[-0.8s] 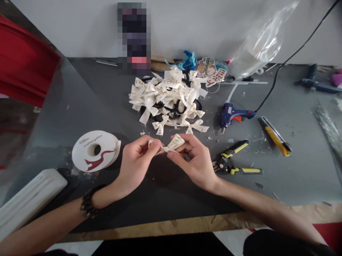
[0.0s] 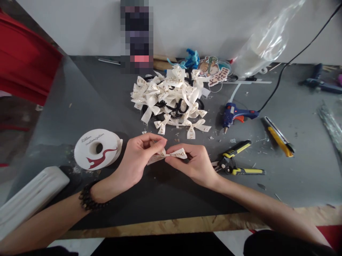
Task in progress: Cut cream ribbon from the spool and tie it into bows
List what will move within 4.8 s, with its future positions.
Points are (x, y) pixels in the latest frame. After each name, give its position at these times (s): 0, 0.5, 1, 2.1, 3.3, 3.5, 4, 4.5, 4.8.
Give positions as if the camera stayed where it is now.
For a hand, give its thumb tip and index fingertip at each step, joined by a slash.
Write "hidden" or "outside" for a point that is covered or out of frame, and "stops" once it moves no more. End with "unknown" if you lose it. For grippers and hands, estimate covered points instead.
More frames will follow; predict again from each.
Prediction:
cream ribbon bow: (167, 154) (175, 145) (175, 148) (174, 149) (171, 151) (171, 151) (176, 148) (171, 150) (172, 152)
left hand: (168, 140)/(165, 143) (170, 144)/(165, 142) (169, 146)/(164, 143) (171, 148)/(165, 145) (166, 143)/(163, 154) (166, 143)/(164, 151) (173, 151)/(170, 149) (170, 145)/(165, 150) (171, 149)/(164, 151)
right hand: (167, 158)/(166, 156) (173, 147)/(173, 148) (172, 151)/(172, 150) (171, 152)/(172, 151) (169, 154)/(170, 154) (169, 155)/(170, 154) (171, 153)/(172, 152) (167, 159)/(170, 147) (166, 159)/(170, 146)

